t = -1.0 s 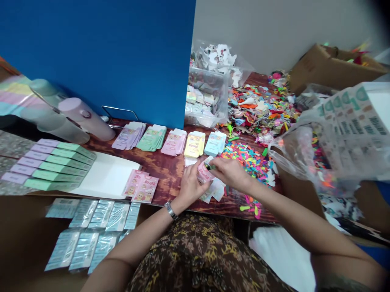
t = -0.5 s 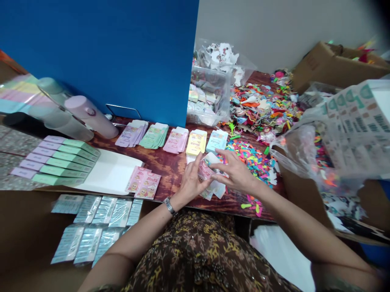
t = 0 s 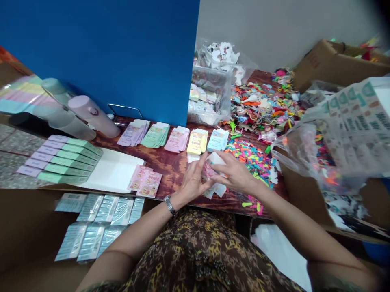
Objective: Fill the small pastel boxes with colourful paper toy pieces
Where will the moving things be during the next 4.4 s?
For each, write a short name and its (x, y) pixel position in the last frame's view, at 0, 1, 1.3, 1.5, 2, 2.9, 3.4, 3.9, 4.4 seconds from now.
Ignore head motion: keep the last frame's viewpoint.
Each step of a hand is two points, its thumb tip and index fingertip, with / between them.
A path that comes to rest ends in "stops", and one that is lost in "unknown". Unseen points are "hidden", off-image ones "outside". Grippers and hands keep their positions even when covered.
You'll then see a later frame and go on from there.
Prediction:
small pink printed box: (208, 173) (207, 174) (208, 172) (207, 172) (205, 172) (201, 175) (178, 176) (163, 180) hidden
left hand: (215, 181)/(205, 154) (212, 182)/(205, 160) (210, 180)/(202, 155) (208, 180)/(201, 156) (206, 181)/(199, 156) (203, 182)/(197, 157) (177, 185)/(174, 171) (165, 195)/(164, 179) (170, 186)/(162, 169)
right hand: (213, 176)/(211, 168) (215, 168)/(212, 165) (214, 171)/(208, 168) (214, 175)/(206, 169) (207, 176)/(203, 159) (206, 181)/(201, 165) (183, 182)/(179, 168) (175, 167)/(172, 157) (175, 147)/(174, 132)

